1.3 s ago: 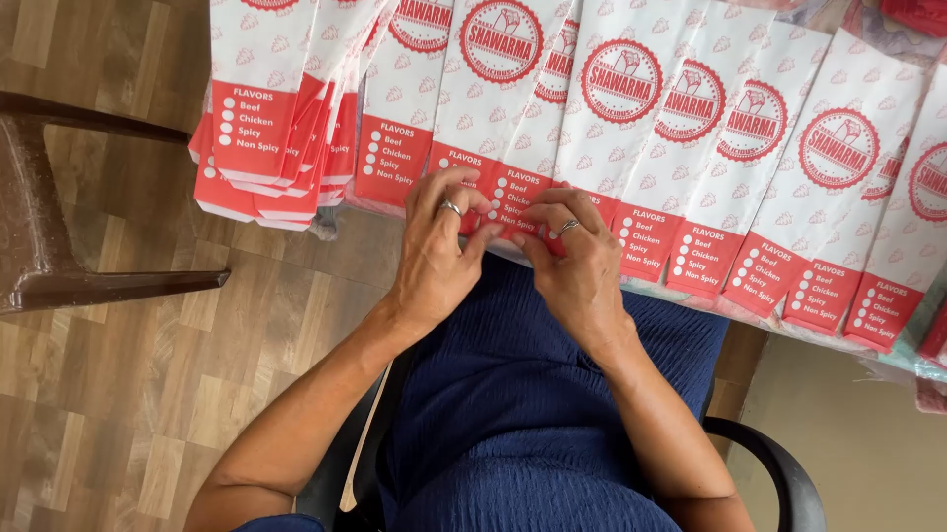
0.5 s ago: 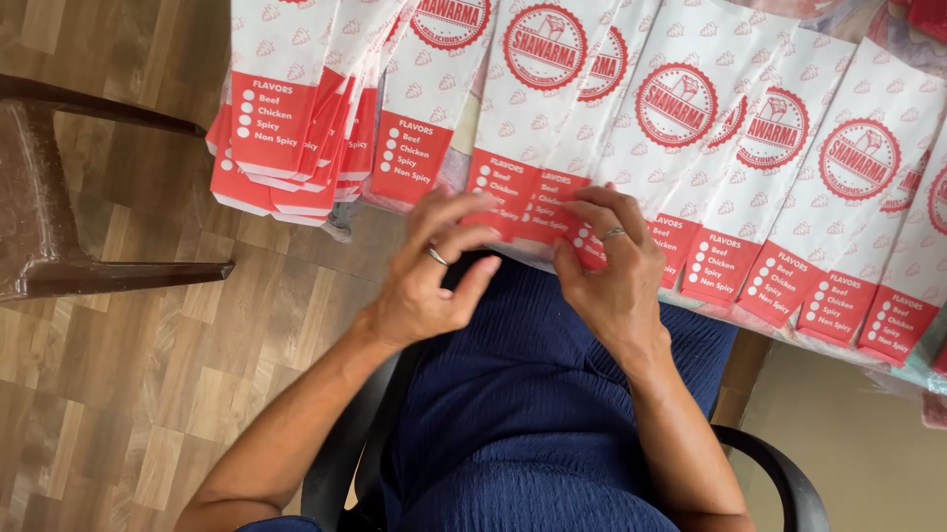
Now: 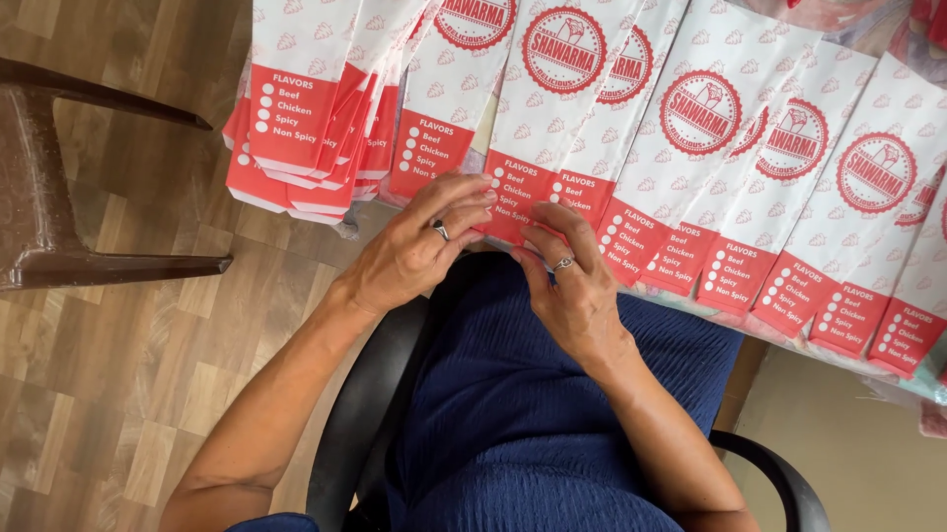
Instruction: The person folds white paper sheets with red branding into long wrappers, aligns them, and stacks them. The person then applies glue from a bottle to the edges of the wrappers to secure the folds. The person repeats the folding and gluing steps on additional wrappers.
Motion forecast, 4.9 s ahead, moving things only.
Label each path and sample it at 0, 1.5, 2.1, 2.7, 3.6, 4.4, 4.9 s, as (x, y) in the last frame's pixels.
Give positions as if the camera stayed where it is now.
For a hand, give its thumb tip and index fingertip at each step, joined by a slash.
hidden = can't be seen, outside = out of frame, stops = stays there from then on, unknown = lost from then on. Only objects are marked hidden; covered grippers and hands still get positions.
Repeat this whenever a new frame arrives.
left hand: (484, 229)/(494, 216) (473, 202)/(473, 200) (416, 194)/(438, 190) (398, 203)/(409, 181) (406, 192)/(398, 195) (406, 185)/(389, 176) (392, 182)/(400, 178)
right hand: (519, 243)/(523, 229) (519, 228)/(524, 220) (531, 232)/(527, 211) (540, 230)/(511, 217) (441, 204)/(451, 210) (441, 206)/(450, 196) (442, 206)/(454, 195)

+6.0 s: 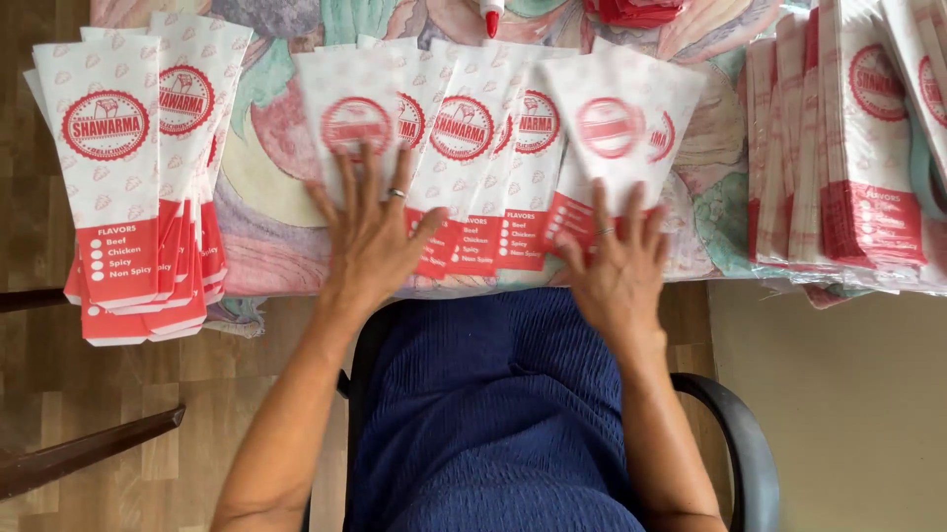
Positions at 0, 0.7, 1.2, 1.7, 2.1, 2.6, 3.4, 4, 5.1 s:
bundle of red and white shawarma wrappers: (481, 155) (518, 159) (520, 162) (524, 154) (510, 150) (490, 162) (467, 172) (467, 173) (448, 165)
left hand: (447, 213)/(407, 147) (481, 183)/(415, 120) (548, 241)/(554, 197) (479, 174)/(461, 138) (476, 196)/(406, 136) (461, 152)/(389, 132) (470, 206)/(410, 170) (471, 224)/(427, 183) (456, 183)/(425, 135)
right hand: (556, 239)/(597, 183) (587, 194)/(605, 120) (630, 185)/(646, 158) (573, 179)/(637, 136) (555, 177)/(578, 139) (534, 189)/(585, 148) (511, 163)/(544, 105) (492, 193)/(512, 157) (535, 232)/(580, 144)

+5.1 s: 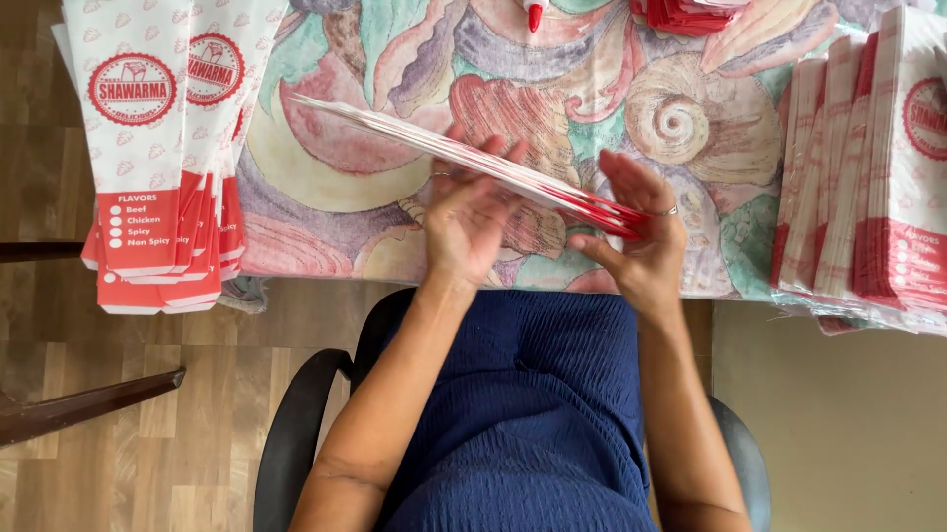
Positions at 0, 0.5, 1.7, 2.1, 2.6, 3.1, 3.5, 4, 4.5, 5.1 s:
bundle of red and white shawarma wrappers: (481, 163) (534, 214) (542, 213) (546, 211) (542, 214) (542, 213) (543, 213) (542, 214) (548, 199) (544, 199)
left hand: (487, 182)/(459, 129) (461, 205)/(435, 138) (487, 207)/(458, 154) (487, 205)/(457, 155) (483, 206)/(454, 157) (486, 202)/(455, 153) (487, 202)/(454, 153) (478, 203)/(447, 152) (476, 203)/(438, 158) (480, 202)/(440, 158)
right hand: (563, 240)/(620, 155) (609, 244)/(669, 181) (671, 220)/(685, 217) (685, 219)/(696, 219) (679, 219)/(685, 219) (678, 224)/(687, 226) (687, 226)/(702, 216) (677, 228)/(697, 214) (698, 213)/(720, 202) (666, 241)/(678, 239)

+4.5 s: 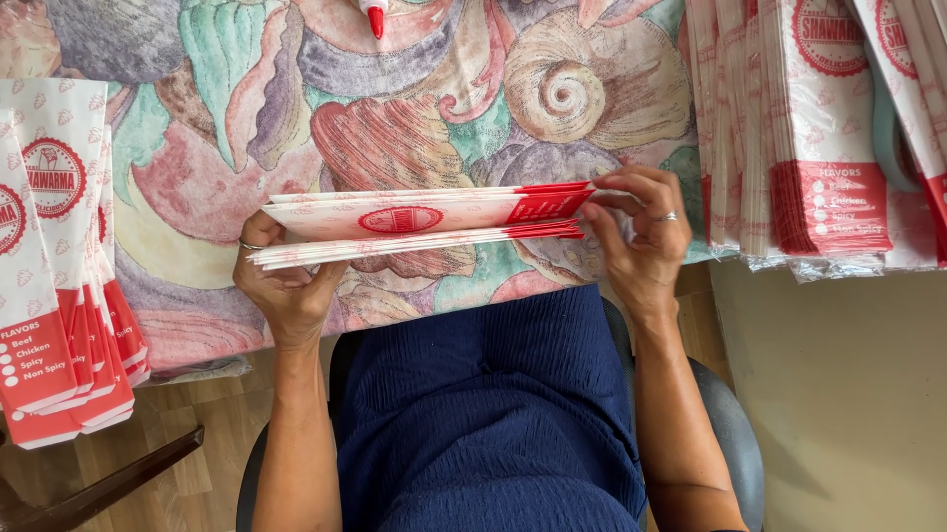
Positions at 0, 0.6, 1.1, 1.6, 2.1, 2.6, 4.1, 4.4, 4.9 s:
right hand: (586, 199)/(605, 181) (566, 233)/(576, 229) (573, 233)/(578, 224) (572, 225)/(570, 223) (585, 217)/(589, 202) (567, 237)/(570, 231) (572, 219)/(591, 202) (572, 224)/(594, 201) (571, 213)/(577, 208)

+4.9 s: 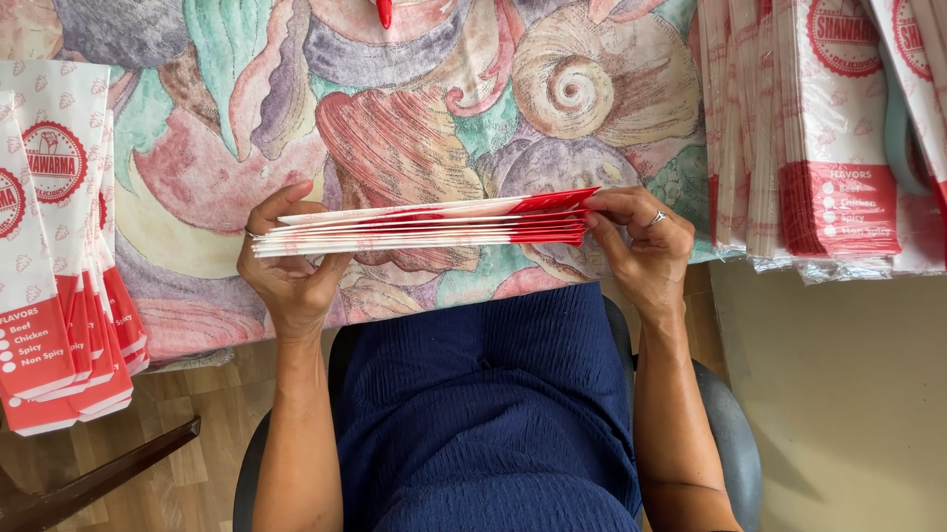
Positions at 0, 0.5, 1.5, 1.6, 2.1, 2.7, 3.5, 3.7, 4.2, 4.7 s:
bundle of red and white shawarma wrappers: (426, 226) (424, 226) (420, 232) (421, 232) (417, 232) (419, 239) stops
left hand: (359, 234)/(303, 190) (358, 234)/(303, 191) (360, 235)/(304, 190) (364, 236)/(306, 191) (357, 230)/(303, 189) (356, 244)/(299, 200) (355, 240)/(300, 205) (358, 242)/(305, 210) (356, 241)/(300, 204) (357, 241)/(288, 198)
right hand: (580, 210)/(586, 206) (577, 205)/(584, 205) (580, 208)/(578, 198) (580, 203)/(581, 195) (576, 248)/(568, 199) (576, 241)/(585, 215) (574, 251)/(579, 243) (562, 259)/(578, 241) (561, 266)/(580, 238) (559, 243)/(570, 234)

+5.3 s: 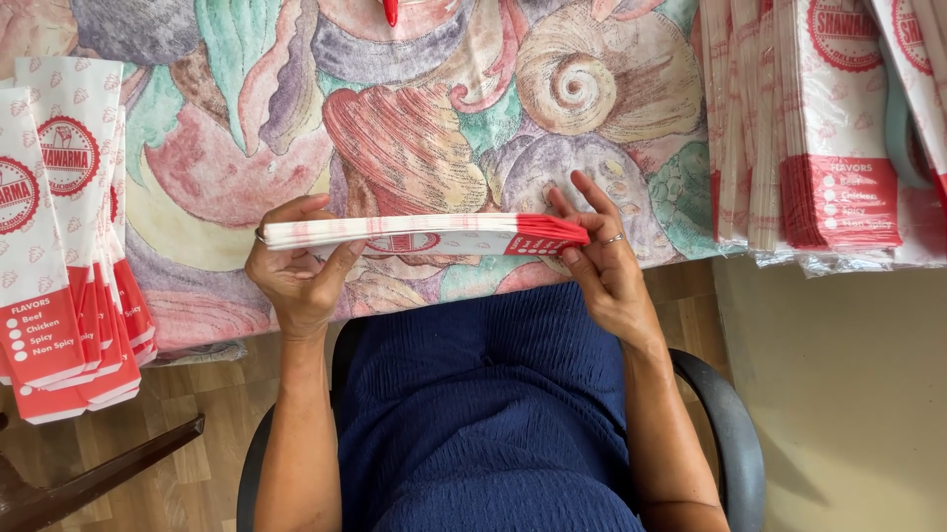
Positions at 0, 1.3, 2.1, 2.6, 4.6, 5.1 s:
bundle of red and white shawarma wrappers: (426, 233) (596, 505) (640, 411) (593, 432) (926, 87) hidden
left hand: (360, 233)/(316, 200) (597, 517)/(613, 509) (675, 454)/(668, 403) (630, 429)/(621, 410) (193, 196)/(141, 159) (11, 262)/outside
right hand: (564, 249)/(558, 228) (660, 511)/(675, 505) (698, 430)/(695, 417) (682, 443)/(670, 426) outside unknown

